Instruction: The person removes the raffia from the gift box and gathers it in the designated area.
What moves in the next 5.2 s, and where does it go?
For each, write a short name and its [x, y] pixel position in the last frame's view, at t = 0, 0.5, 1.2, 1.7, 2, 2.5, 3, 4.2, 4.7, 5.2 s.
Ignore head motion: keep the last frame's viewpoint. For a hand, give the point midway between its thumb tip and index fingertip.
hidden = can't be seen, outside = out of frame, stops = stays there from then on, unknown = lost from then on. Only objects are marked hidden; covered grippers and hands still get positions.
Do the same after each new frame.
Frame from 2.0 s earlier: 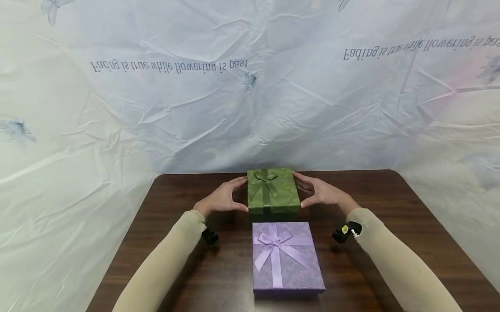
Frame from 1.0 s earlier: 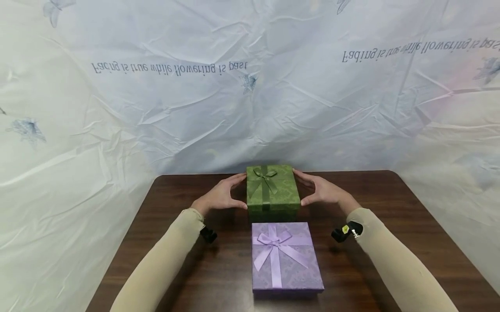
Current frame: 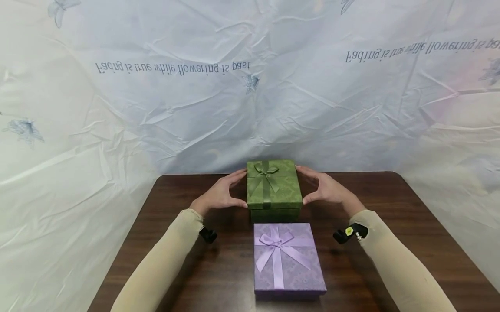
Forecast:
green gift box lid with bow: [273, 183] [273, 181] [274, 179] [274, 176] [273, 174] [272, 170] [272, 167] [273, 164] [270, 168] [268, 170]
left hand: [249, 189] [248, 189] [249, 187] [249, 185] [248, 183] [247, 181] [247, 177] [244, 174] [241, 176] [241, 178]
right hand: [301, 185] [302, 184] [304, 181] [303, 178] [303, 175] [304, 170] [306, 167] [304, 167] [302, 169] [300, 173]

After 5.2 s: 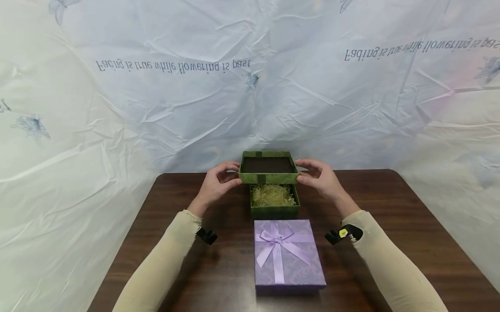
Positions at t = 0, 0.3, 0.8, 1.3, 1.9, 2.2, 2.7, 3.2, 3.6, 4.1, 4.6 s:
green gift box lid with bow: [268, 167] [267, 167] [265, 166] [259, 167] [250, 170] [247, 171] [241, 171] [232, 173] [229, 175] [226, 179] [223, 184]
left hand: [241, 176] [240, 175] [238, 178] [233, 178] [223, 179] [221, 180] [215, 180] [206, 180] [203, 182] [200, 186] [195, 190]
right hand: [299, 170] [299, 172] [296, 175] [291, 173] [281, 178] [277, 178] [269, 178] [260, 180] [256, 184] [252, 186] [246, 190]

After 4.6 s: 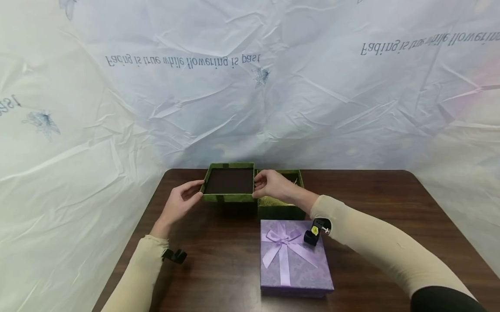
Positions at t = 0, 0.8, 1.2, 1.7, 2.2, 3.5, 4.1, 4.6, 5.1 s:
green gift box lid with bow: [230, 182] [226, 188] [224, 189] [222, 193] [221, 193] [226, 205] stops
left hand: [202, 188] [200, 195] [198, 196] [197, 200] [195, 200] [215, 197] [232, 194] [245, 191] [255, 193]
right hand: [254, 189] [251, 195] [249, 196] [245, 199] [242, 198] [256, 185] [267, 187] [271, 190] [272, 193]

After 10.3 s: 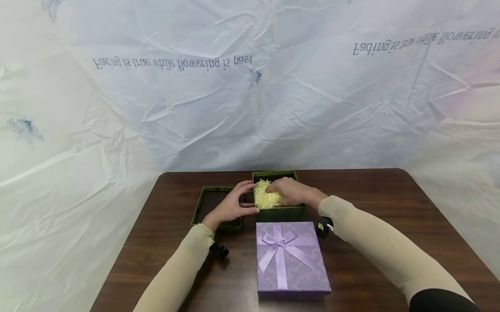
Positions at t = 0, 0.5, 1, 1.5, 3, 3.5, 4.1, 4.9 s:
pale yellow raffia bunch: [268, 196] [268, 194] [268, 192] [271, 191] [274, 183] [280, 177] [289, 173] [306, 171]
right hand: [272, 200] [274, 196] [277, 192] [280, 189] [285, 177] [291, 172] [299, 168] [316, 166]

